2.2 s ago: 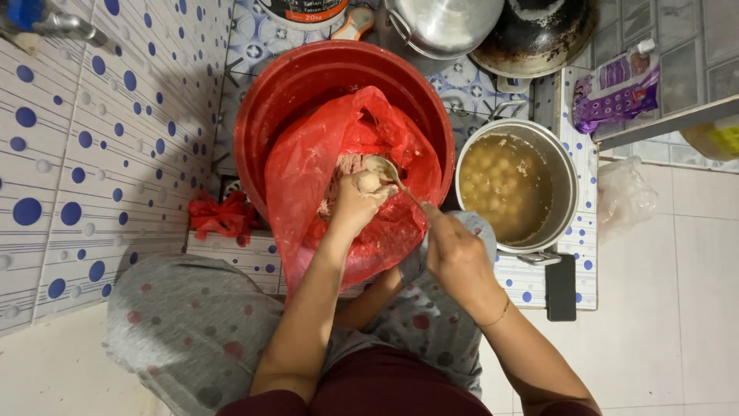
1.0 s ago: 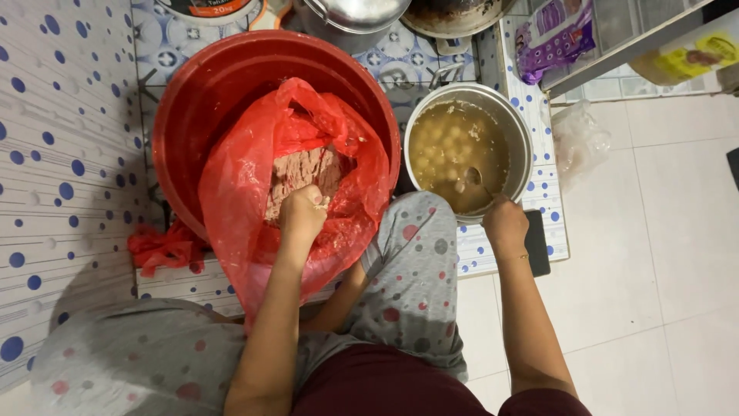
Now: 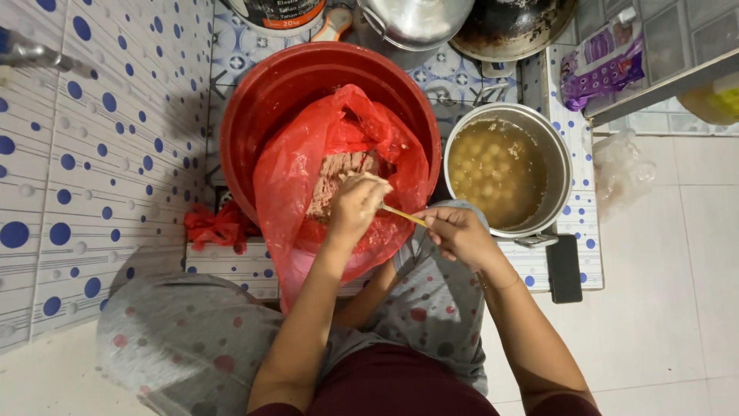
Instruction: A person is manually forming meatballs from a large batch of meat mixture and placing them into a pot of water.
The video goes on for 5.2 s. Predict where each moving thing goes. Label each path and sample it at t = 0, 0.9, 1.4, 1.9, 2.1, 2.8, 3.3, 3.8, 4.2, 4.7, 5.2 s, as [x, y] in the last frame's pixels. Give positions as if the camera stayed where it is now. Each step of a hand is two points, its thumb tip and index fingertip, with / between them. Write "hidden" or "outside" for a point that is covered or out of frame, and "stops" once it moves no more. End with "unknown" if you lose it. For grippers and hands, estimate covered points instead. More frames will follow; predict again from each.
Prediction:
gold metal spoon: [396, 213] [376, 206] [422, 167] [419, 161] stops
left hand: [388, 186]/[389, 187] [331, 173]/[355, 181] [352, 165]/[338, 181] [367, 171]/[369, 181] [372, 173]/[368, 181] [353, 162]/[363, 191] [348, 155]/[374, 199] [390, 201]/[380, 197] [379, 185]/[382, 186] [392, 197]/[377, 204] [399, 195]/[388, 180]
right hand: [426, 218]/[416, 216] [405, 235]/[395, 224] [444, 199]/[438, 192] [437, 191]/[433, 184] stops

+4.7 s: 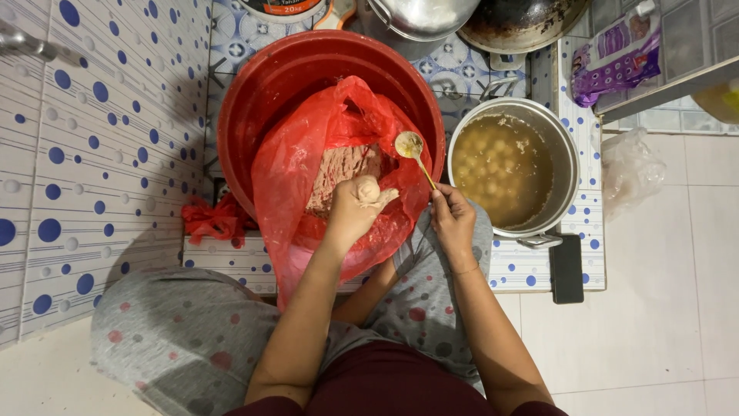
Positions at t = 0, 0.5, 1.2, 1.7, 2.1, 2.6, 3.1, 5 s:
gold metal spoon: [418, 159] [419, 160] [420, 168] [395, 189] [397, 206] [535, 183] [537, 178] [546, 169]
pale raw meatball: [367, 188] [369, 188] [372, 186] [367, 187] [378, 196] [523, 175] hidden hidden
left hand: [392, 197]/[377, 204] [400, 195]/[389, 179] [406, 196]/[393, 177] [403, 189]/[388, 196] [370, 200]/[373, 198] [368, 202]/[366, 204] [366, 203]/[361, 206] [321, 187]/[319, 168]
right hand: [437, 192]/[433, 185] [437, 192]/[432, 185] [446, 207]/[442, 198] [432, 227]/[425, 217] [432, 226]/[426, 225] [551, 199]/[551, 202] [551, 199]/[549, 197] [557, 199]/[553, 192]

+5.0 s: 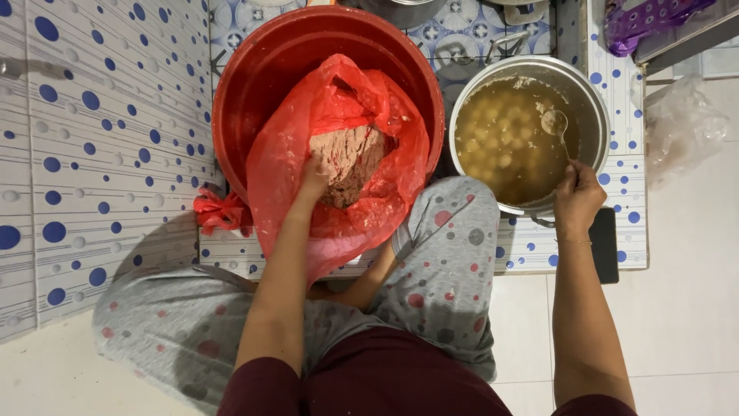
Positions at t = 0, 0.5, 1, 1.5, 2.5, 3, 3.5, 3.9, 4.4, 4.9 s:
gold metal spoon: [560, 135] [562, 135] [557, 135] [558, 140] [559, 137] [464, 137] [427, 139] stops
left hand: [324, 171]/[322, 153] [315, 163]/[312, 152] [316, 149]/[311, 146] [317, 158]/[310, 152] [332, 130]/[341, 128] [226, 118]/[276, 154] [330, 132]/[312, 126] [305, 113]/[335, 127] [363, 148]/[350, 145] [359, 146]/[349, 133]
right hand: [573, 169]/[570, 161] [575, 167]/[570, 160] [571, 166]/[567, 162] [574, 170]/[571, 165] [572, 168]/[568, 165] [482, 176]/[477, 176] [445, 177]/[440, 169] stops

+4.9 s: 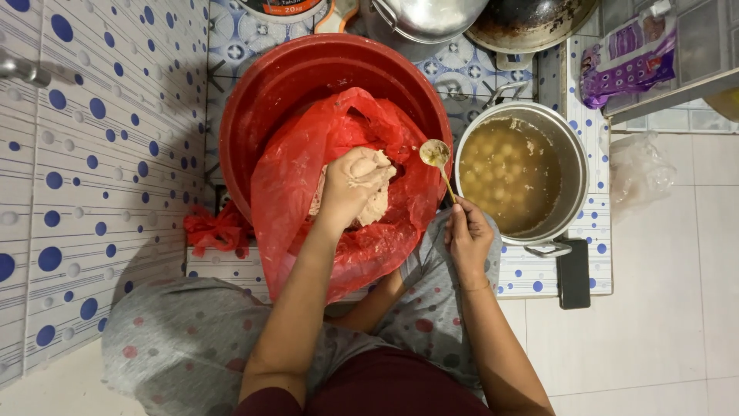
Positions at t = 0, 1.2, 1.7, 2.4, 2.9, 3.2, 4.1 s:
left hand: [391, 176]/[383, 163] [392, 184]/[380, 170] [385, 159]/[381, 166] [391, 159]/[383, 164] [390, 175]/[379, 175] [374, 158]/[379, 176] [399, 175]/[390, 164]

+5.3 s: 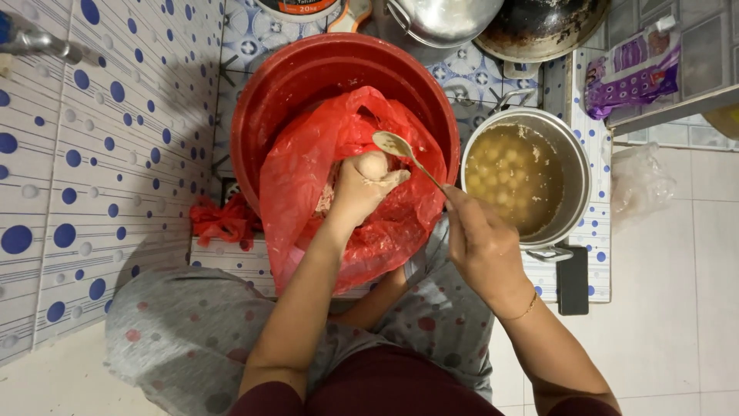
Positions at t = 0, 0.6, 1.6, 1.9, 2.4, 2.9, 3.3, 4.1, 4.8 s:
gold metal spoon: [412, 159] [402, 194] [445, 184] [414, 196] [411, 190] [447, 180] [477, 173] [481, 171] [458, 233]
pale raw meatball: [372, 165] [385, 181] hidden hidden hidden hidden hidden hidden hidden
left hand: [406, 175]/[394, 171] [371, 190]/[371, 180] [396, 176]/[381, 176] [379, 181]/[376, 159] [365, 144]/[379, 168] [373, 162]/[368, 166] [349, 202]/[354, 183] [376, 206]/[371, 192] [328, 189]/[376, 189]
right hand: [454, 203]/[444, 192] [439, 214]/[432, 213] [477, 214]/[470, 212] [436, 232]/[429, 219] [443, 227]/[435, 215] [469, 220]/[463, 205] [491, 216]/[489, 202] [493, 215]/[491, 201] [476, 268]/[468, 260]

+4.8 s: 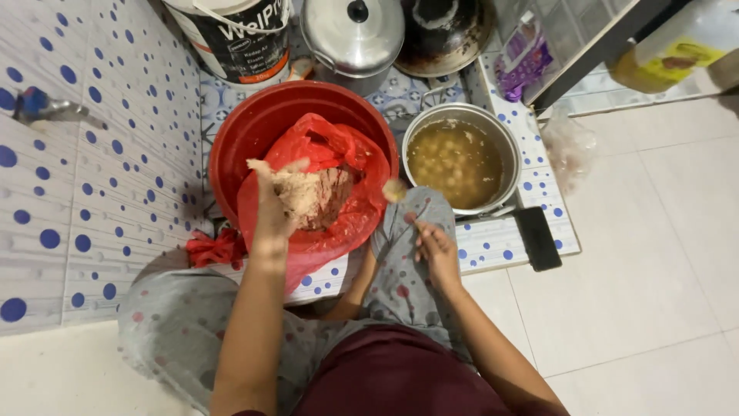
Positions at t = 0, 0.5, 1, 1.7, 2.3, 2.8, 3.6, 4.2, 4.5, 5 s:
gold metal spoon: [403, 205] [407, 230] [428, 235] [415, 222] stops
left hand: [260, 160]/[305, 162] [291, 176]/[288, 178] [279, 164]/[297, 187] [330, 157]/[319, 160] [332, 151]/[323, 148] [314, 144]/[315, 157] [311, 139]/[315, 156] [325, 154]/[311, 161] [326, 148]/[321, 143] [327, 150]/[322, 156]
right hand: [425, 230]/[418, 225] [428, 257]/[421, 249] [444, 260]/[438, 252] [435, 247]/[428, 240] stops

